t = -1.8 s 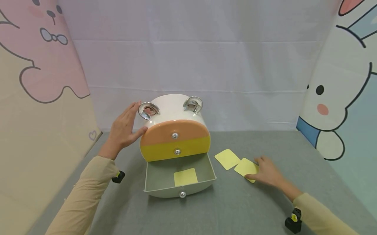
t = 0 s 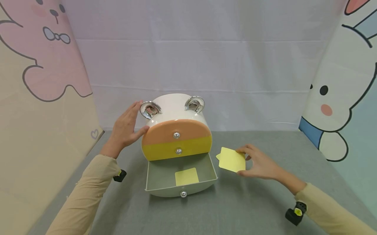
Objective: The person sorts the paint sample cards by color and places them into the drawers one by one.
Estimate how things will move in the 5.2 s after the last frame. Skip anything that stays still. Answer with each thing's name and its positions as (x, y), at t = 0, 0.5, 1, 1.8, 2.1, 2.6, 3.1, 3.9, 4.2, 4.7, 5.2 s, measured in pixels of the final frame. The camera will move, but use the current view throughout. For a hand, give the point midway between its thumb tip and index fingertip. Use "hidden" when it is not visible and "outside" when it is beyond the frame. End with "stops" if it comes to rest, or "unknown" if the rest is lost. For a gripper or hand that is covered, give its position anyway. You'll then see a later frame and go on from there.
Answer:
yellow paint sample card: (232, 160) (212, 162) (194, 169) (189, 170) (183, 177) stops
yellow paint sample card: (218, 157) (218, 157) (218, 157) (218, 157) (218, 157) (218, 157) (218, 157) (229, 160) (228, 159) (228, 159) (230, 157)
right hand: (235, 163) (214, 163) (197, 169) (191, 170) (192, 169) (204, 162) (226, 157) (231, 161) (231, 162) (231, 163) (233, 160)

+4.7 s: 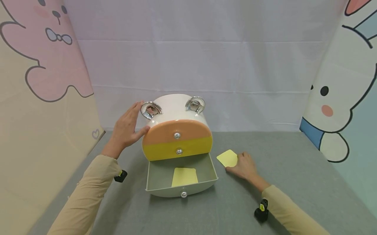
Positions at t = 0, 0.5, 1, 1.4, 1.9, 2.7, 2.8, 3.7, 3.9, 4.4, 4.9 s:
yellow paint sample card: (229, 159) (230, 157) (230, 151) (223, 154) (205, 165) (184, 172) (184, 172) (184, 177) stops
right hand: (232, 163) (234, 160) (234, 155) (227, 158) (209, 166) (189, 171) (189, 171) (196, 168) (196, 182) (186, 197) (184, 195)

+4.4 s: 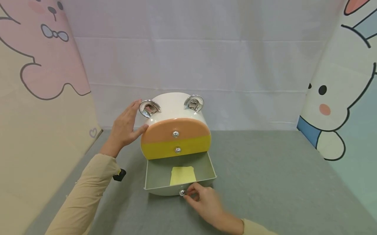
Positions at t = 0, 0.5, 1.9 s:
gray-green drawer with silver knob: (180, 176) (180, 175) (178, 163)
right hand: (185, 196) (183, 193) (180, 171)

